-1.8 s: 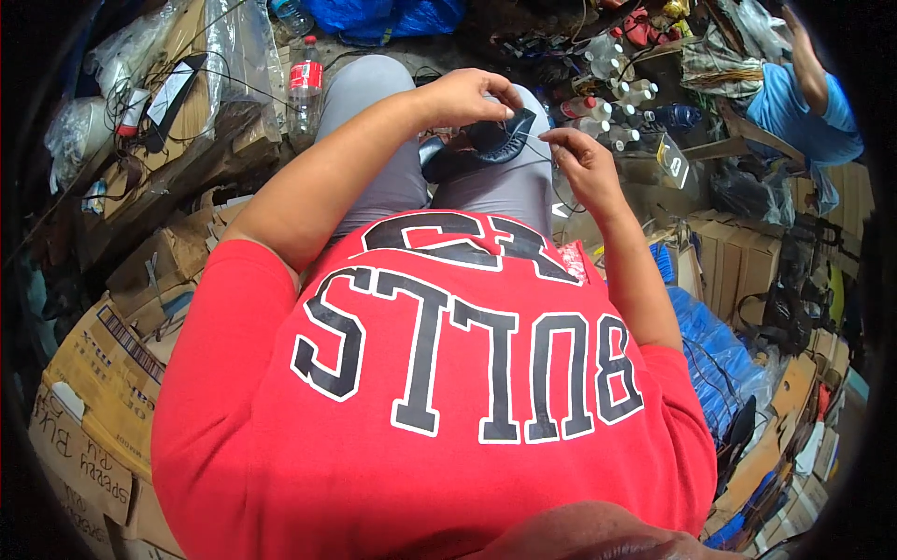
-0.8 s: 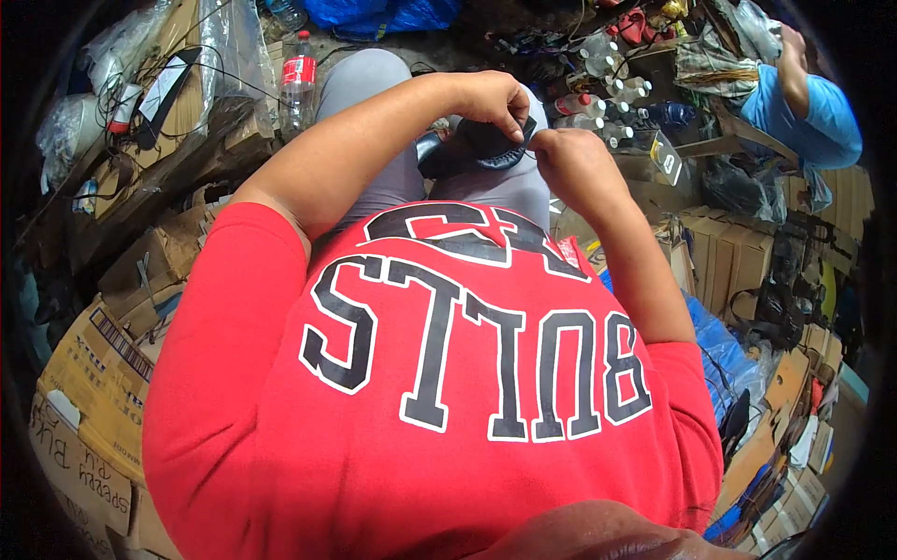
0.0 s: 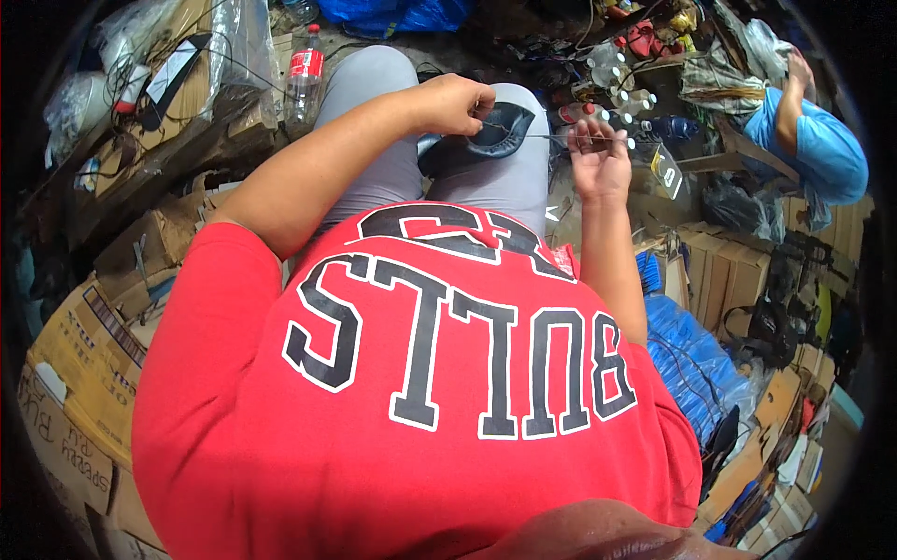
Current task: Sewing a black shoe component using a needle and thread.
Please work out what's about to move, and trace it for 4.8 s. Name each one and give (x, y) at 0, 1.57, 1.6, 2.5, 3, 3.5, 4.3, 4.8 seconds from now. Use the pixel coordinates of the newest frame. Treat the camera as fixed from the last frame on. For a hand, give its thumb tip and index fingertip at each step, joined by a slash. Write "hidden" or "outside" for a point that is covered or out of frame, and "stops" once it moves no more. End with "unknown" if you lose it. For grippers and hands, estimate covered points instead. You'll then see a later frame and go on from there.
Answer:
black thread with needle: (540, 136) (394, 74) (387, 70) (536, 157) (545, 171) (534, 163) (532, 155) (529, 155)
left hand: (476, 125)/(478, 115) (401, 26)/(406, 41) (371, 41)/(382, 34) (493, 109)/(500, 98) (526, 144)/(522, 128) (510, 132)/(527, 132) (522, 134)/(529, 134) (522, 137)/(530, 135)
right hand: (617, 130)/(597, 123) (627, 196)/(619, 205) (617, 209)/(613, 209) (543, 139)/(546, 155) (569, 178)/(578, 200) (552, 167)/(541, 151) (547, 161)/(539, 152) (544, 160)/(534, 150)

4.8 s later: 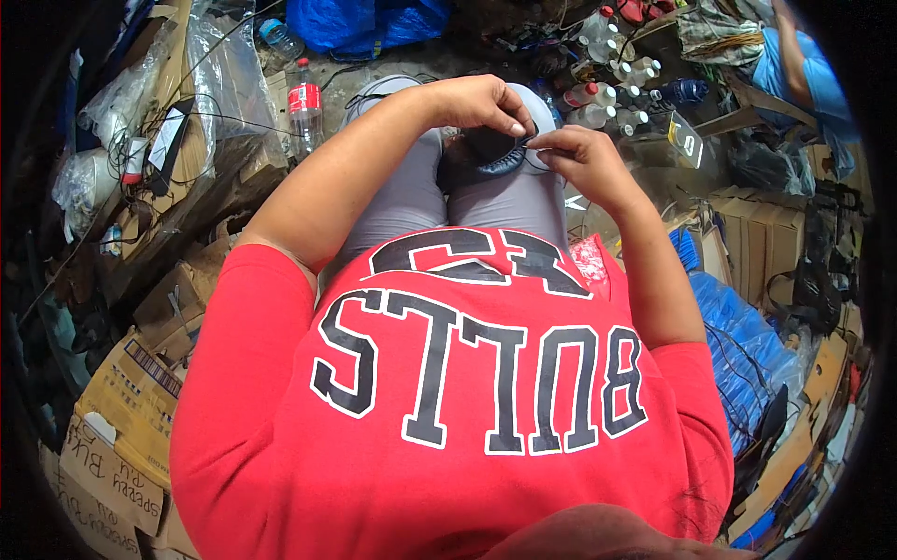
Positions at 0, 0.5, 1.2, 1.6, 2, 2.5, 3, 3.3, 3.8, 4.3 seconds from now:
black thread with needle: (531, 154) (527, 148) (454, 119) (490, 135) (508, 138) (516, 140) (516, 135) (517, 140) (543, 142) (526, 146)
left hand: (520, 137)/(530, 132) (513, 142)/(525, 133) (350, 67)/(361, 60) (452, 136)/(474, 131) (480, 135)/(500, 130) (490, 134)/(507, 131) (496, 141)/(504, 128) (500, 135)/(494, 129) (492, 128)/(497, 124) (487, 135)/(485, 129)
right hand: (547, 156)/(536, 148) (533, 157)/(531, 143) (512, 133)/(522, 138) (540, 160)/(530, 145) (554, 151)/(530, 139) (540, 150)/(525, 139) (529, 146)/(522, 133) (527, 140)/(533, 139) (582, 144)/(584, 151) (541, 136)/(537, 137)

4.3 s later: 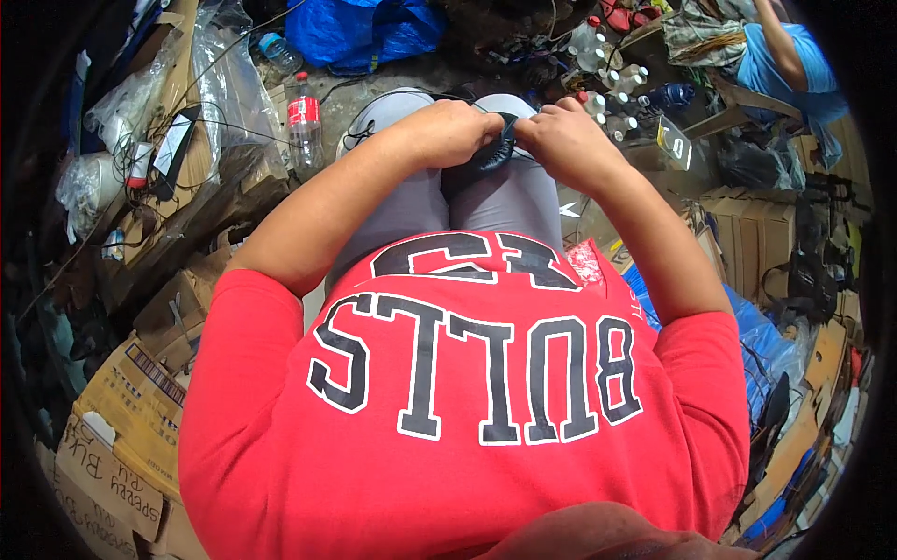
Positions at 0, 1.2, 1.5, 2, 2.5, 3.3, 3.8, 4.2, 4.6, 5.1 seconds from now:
black thread with needle: (520, 151) (451, 119) (447, 128) (451, 132) (525, 143) (517, 151) (512, 142) (528, 129) (507, 142) (388, 115)
right hand: (534, 141)/(530, 143) (740, 248)/(745, 245) (580, 161)/(576, 128) (603, 162)/(591, 155) (534, 143)/(531, 134) (540, 157)/(527, 156) (541, 133)/(528, 134) (578, 95)/(553, 99) (582, 118)/(575, 140) (503, 134)/(509, 129)

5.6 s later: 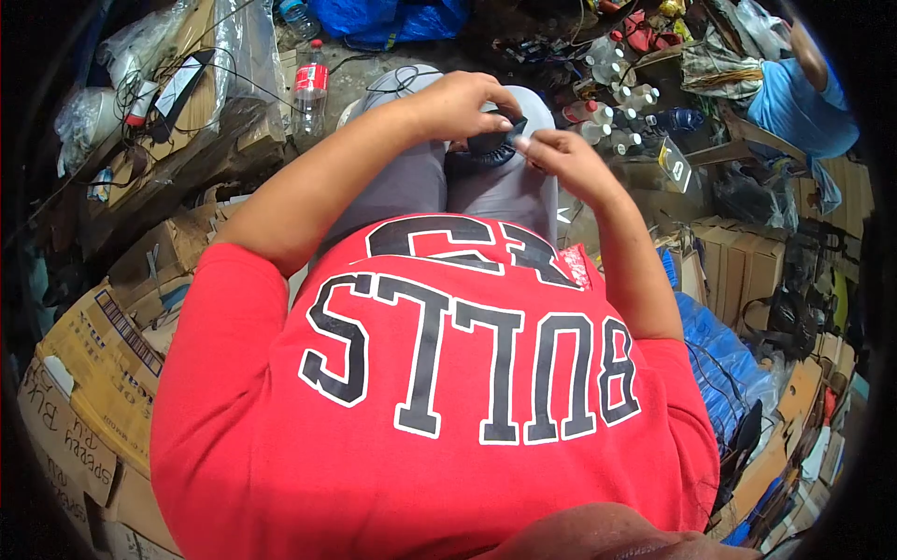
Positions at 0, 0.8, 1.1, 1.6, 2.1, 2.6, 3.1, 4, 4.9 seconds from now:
black thread with needle: (523, 144) (536, 164) (533, 163) (533, 161) (528, 152) (520, 146) (488, 143) (504, 142) (508, 142)
left hand: (505, 132)/(511, 117) (507, 136)/(520, 133) (507, 136)/(522, 135) (507, 138)/(519, 135) (504, 141)/(521, 137) (507, 141)/(522, 137) (454, 139)/(466, 137) (473, 134)/(489, 133) (493, 145)/(496, 132)
right hand: (518, 144)/(530, 162) (538, 160)/(532, 149) (539, 162)/(532, 153) (537, 157)/(527, 145) (538, 163)/(526, 151) (527, 160)/(519, 149) (526, 175)/(516, 152) (545, 162)/(522, 148) (518, 149)/(517, 144)

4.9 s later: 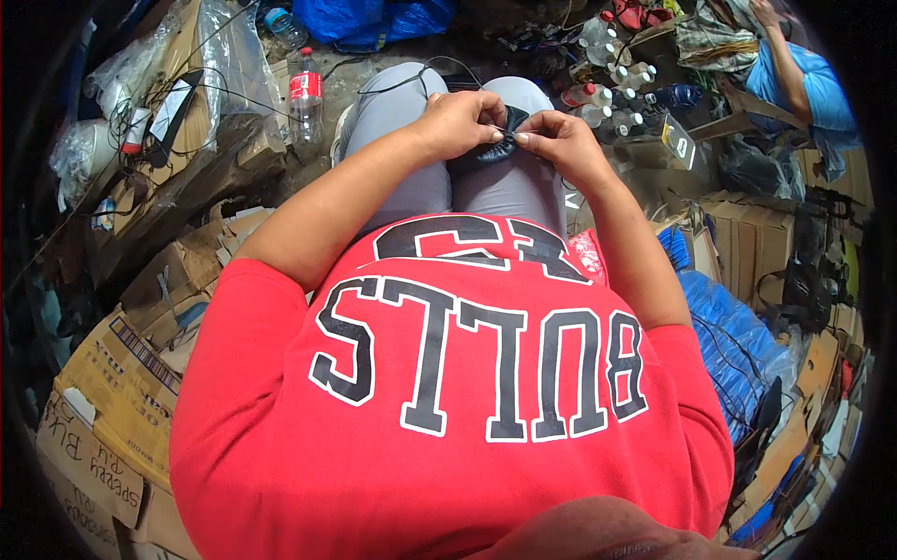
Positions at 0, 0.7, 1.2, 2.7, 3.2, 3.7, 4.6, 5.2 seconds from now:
black leather shoe upper: (500, 141) (499, 139) (502, 138) (489, 133) (489, 133) (489, 133) (489, 133) (482, 149)
black thread with needle: (509, 134) (547, 151) (549, 149) (482, 127) (476, 133) (462, 107) (461, 135) (525, 145)
left hand: (494, 138)/(496, 124) (489, 131)/(494, 127) (523, 137)/(495, 128) (352, 132)/(364, 126) (348, 81)/(362, 105) unknown
right hand: (520, 140)/(518, 135) (578, 160)/(582, 162) (575, 150)/(577, 154) (682, 111)/(673, 121) (678, 164)/(661, 163) (727, 246)/(735, 235) (607, 146)/(597, 130) (542, 145)/(532, 135)

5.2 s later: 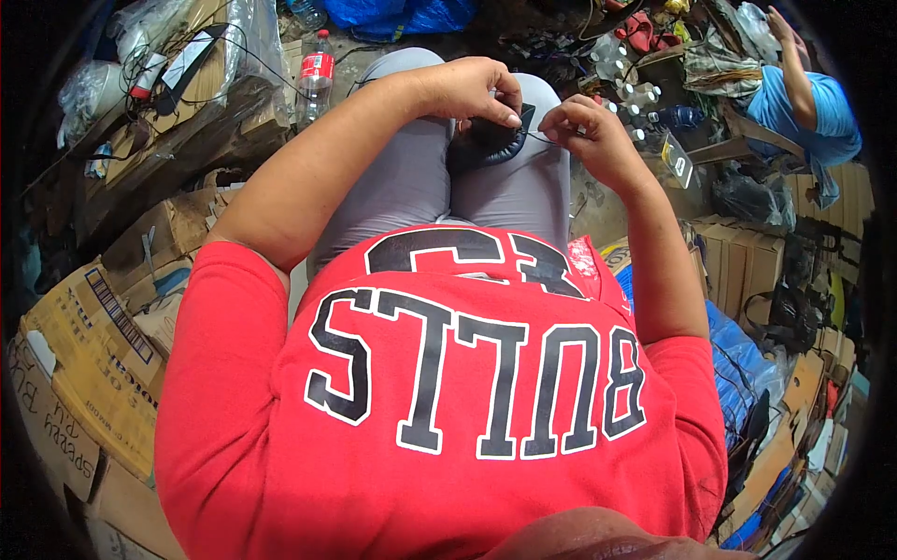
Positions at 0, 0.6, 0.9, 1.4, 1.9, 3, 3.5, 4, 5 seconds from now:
black thread with needle: (537, 137) (528, 136) (515, 154) (537, 152) (539, 149) (532, 161) (501, 132) (522, 127) (411, 87)
left hand: (514, 128)/(507, 119) (518, 130)/(511, 124) (517, 135)/(506, 129) (521, 128)/(514, 125) (518, 138)/(517, 132) (499, 142)/(522, 139) (443, 136)/(448, 108) (435, 23)/(446, 52) (478, 168)/(485, 152)
right hand: (553, 139)/(545, 128) (535, 145)/(530, 140) (530, 159)/(521, 156) (549, 154)/(543, 148) (557, 148)/(554, 142) (548, 153)/(534, 149) (543, 148)/(536, 149) (611, 97)/(602, 121) (516, 122)/(521, 132)

